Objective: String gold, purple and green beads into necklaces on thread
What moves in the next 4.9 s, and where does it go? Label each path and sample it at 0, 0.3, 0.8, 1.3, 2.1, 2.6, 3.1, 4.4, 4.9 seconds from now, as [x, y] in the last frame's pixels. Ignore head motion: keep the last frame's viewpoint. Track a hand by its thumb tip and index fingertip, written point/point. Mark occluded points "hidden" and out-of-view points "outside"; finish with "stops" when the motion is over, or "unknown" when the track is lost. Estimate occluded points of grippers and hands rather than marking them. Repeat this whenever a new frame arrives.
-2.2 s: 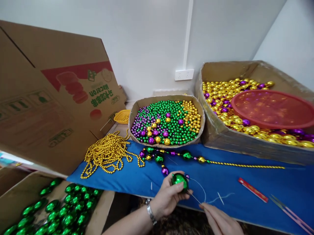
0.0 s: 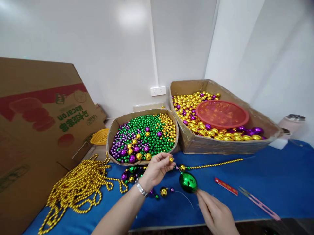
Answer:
large green bead: [188, 182] [186, 184] [187, 183] [188, 190] [187, 200] stops
long beading needle: [180, 170] [178, 172] [180, 173] [186, 168] [177, 169] [176, 169] [174, 171] [177, 182] [173, 167]
small gold bead: [171, 159] [170, 160] [176, 167] hidden hidden [187, 205] hidden hidden hidden
medium purple bead: hidden hidden hidden hidden hidden hidden [158, 152] [168, 173] [181, 177]
left hand: [170, 157]/[171, 155] [169, 158]/[169, 157] [177, 166]/[174, 161] [181, 165]/[182, 165] [151, 146]/[151, 145] [166, 153]/[166, 146] [156, 148]/[161, 146] [173, 178]/[169, 167] [161, 150]/[163, 151]
right hand: [201, 198]/[193, 191] [200, 200]/[192, 192] [199, 198]/[194, 190] [194, 183]/[190, 172] [191, 185]/[184, 179] [189, 188]/[182, 182] [189, 190]/[181, 181] [189, 192]/[180, 185] [192, 189]/[185, 182]

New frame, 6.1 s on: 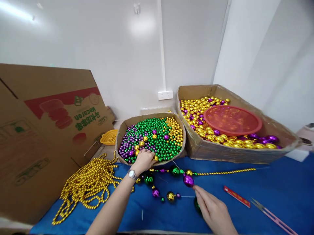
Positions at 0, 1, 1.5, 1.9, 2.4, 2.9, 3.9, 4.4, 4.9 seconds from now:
long beading needle: [180, 170] [173, 168] [181, 173] [182, 178] [174, 165] [177, 162] [174, 162] [183, 165] [194, 168]
medium purple bead: [188, 181] [185, 182] [185, 181] [187, 184] [193, 184] [195, 182] [195, 183] [213, 184] [203, 189]
small green bead: [182, 172] [178, 173] [179, 171] [180, 176] [186, 176] [189, 174] [187, 175] [206, 178] hidden
medium gold bead: [156, 158] [164, 157] [173, 165] [174, 170] [180, 170] [182, 167] [180, 168] [199, 173] [204, 182]
small purple bead: hidden hidden hidden hidden hidden hidden [170, 157] [193, 168] hidden
left hand: [157, 159]/[157, 156] [164, 157]/[167, 151] [172, 165]/[174, 158] [175, 169]/[174, 161] [171, 157]/[173, 154] [159, 144]/[158, 142] [170, 157]/[172, 154] [196, 168]/[194, 165] [208, 177]/[210, 179]
right hand: [199, 193]/[191, 186] [196, 194]/[187, 187] [196, 195]/[188, 187] [197, 196]/[191, 189] [199, 188]/[194, 176] [202, 187]/[196, 176] [203, 189]/[197, 177] [218, 185]/[212, 175] [209, 192]/[206, 183]

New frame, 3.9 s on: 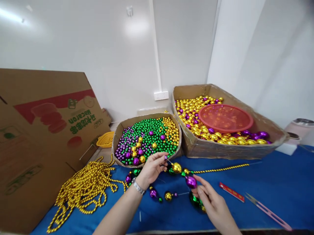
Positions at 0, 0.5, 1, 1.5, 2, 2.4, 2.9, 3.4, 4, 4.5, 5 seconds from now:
large green bead: [195, 198] [195, 198] [195, 198] [195, 198] [195, 198] [195, 198] [195, 198] [195, 198] [195, 198] [195, 198] [168, 190]
long beading needle: [171, 163] [179, 165] [189, 168] [202, 171] [216, 167] [228, 164] [241, 160] [220, 165] [236, 163] [226, 158] [251, 160]
multicolored bead necklace strand: [151, 187] [151, 187] [151, 187] [151, 187] [151, 187] [162, 184] [163, 185] [156, 188] [155, 188] [158, 186] [158, 185]
small gold bead: [203, 209] [203, 209] hidden hidden hidden hidden [204, 188] [198, 192] [190, 196] hidden hidden
medium purple bead: [191, 182] [209, 182] [200, 188] [201, 191] [201, 189] [206, 188] [211, 187] [183, 200] stops
small green bead: [184, 174] [202, 177] hidden hidden hidden hidden [220, 188] hidden hidden hidden hidden
medium gold bead: [177, 168] [195, 172] [201, 181] [201, 182] [205, 182] [210, 184] [227, 186] [208, 192] hidden hidden [211, 190]
small purple bead: [166, 157] [188, 168] hidden hidden hidden [214, 181] [238, 186] [213, 192] [223, 194] [213, 187] [221, 190]
left hand: [166, 158]/[168, 155] [191, 167]/[190, 164] [203, 176]/[205, 177] [206, 161]/[208, 162] [204, 171]/[203, 159] [207, 190]/[206, 186] [194, 195]/[198, 188] [195, 205]/[192, 178] [219, 200]/[218, 192] [207, 192]/[208, 188] [195, 189]/[194, 187]
right hand: [199, 188]/[193, 177] [213, 183]/[208, 174] [206, 191]/[202, 182] [204, 177]/[199, 171] [209, 175]/[206, 173] [220, 172]/[219, 173] [241, 172]/[239, 173] [219, 182]/[217, 182] [229, 179]/[229, 181] [223, 174]/[223, 176] [247, 170]/[245, 174]

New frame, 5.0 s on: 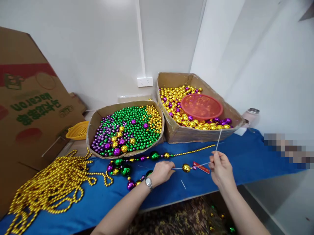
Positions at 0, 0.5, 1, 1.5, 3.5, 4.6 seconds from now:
long beading needle: [218, 142] [210, 141] [221, 142] [212, 142] [180, 164] [162, 170]
multicolored bead necklace strand: [140, 172] [139, 172] [137, 173] [146, 169] [141, 172] [141, 172]
medium gold bead: [186, 168] [183, 172] [179, 175] [175, 178] stops
small purple bead: [194, 168] [190, 171] [185, 174] [181, 176] stops
large green bead: hidden hidden hidden hidden outside [144, 159]
left hand: [173, 170]/[172, 168] [183, 175]/[182, 172] [174, 169]/[174, 160] [149, 173]/[150, 166] [40, 220]/[27, 217] [142, 156]/[142, 150]
right hand: [215, 150]/[213, 153] [205, 153]/[203, 154] [216, 153]/[214, 153] [206, 156]/[207, 152] [183, 176]/[180, 172] [180, 186]/[174, 180]

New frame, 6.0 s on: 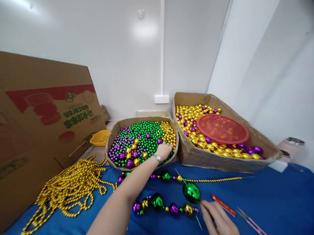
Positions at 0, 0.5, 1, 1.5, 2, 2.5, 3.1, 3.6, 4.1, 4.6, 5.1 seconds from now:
long beading needle: [181, 177] [184, 175] [189, 181] [192, 178] [194, 175] [192, 177] [192, 185] [192, 184] [193, 185] [195, 190] [191, 177]
large green bead: [192, 192] [193, 189] [196, 191] [203, 199] [201, 219] stops
small gold bead: hidden [175, 162] [183, 177] hidden hidden hidden hidden hidden hidden hidden hidden
medium purple bead: [159, 142] [159, 142] [159, 142] [159, 142] [159, 142] [162, 143] [175, 162] [173, 163] [176, 166] [182, 174] [198, 189]
left hand: [170, 150]/[173, 149] [175, 161]/[176, 160] [186, 173]/[184, 169] [196, 181]/[194, 183] [186, 159]/[187, 161] [169, 144]/[167, 142] [177, 161]/[176, 158] [179, 164]/[176, 159] [183, 168]/[180, 161] [192, 181]/[183, 164] [166, 153]/[167, 153]
right hand: [206, 212]/[200, 204] [209, 205]/[203, 199] [212, 207]/[206, 199] [216, 203]/[211, 197] [206, 195]/[201, 191] [204, 198]/[200, 193] [207, 205]/[201, 198] [208, 206]/[201, 198] [210, 206]/[202, 197] [208, 205]/[201, 198] [211, 204]/[206, 197]

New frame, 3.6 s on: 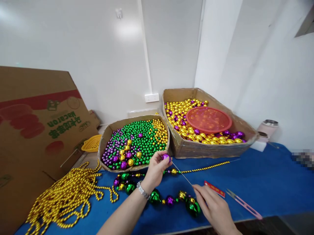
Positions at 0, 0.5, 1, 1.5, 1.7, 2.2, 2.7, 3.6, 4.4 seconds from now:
long beading needle: [183, 174] [184, 176] [186, 179] [182, 168] [180, 170] [179, 170] [180, 170] [192, 173] hidden
medium purple bead: [166, 158] [168, 161] [174, 167] [190, 179] [190, 179] [188, 180] [190, 180] [197, 182] [201, 186]
left hand: [169, 158]/[166, 153] [172, 161]/[170, 155] [181, 172]/[173, 157] [158, 149]/[159, 150] [158, 149]/[158, 151] [166, 155]/[168, 154] [169, 159]/[170, 155] [191, 169]/[190, 167] [204, 175]/[205, 180]
right hand: [197, 192]/[192, 186] [199, 192]/[193, 185] [197, 191]/[192, 186] [200, 189]/[196, 184] [199, 190]/[195, 185] [198, 191]/[193, 185] [200, 190]/[195, 184] [203, 186]/[199, 184] [204, 169]/[203, 171]

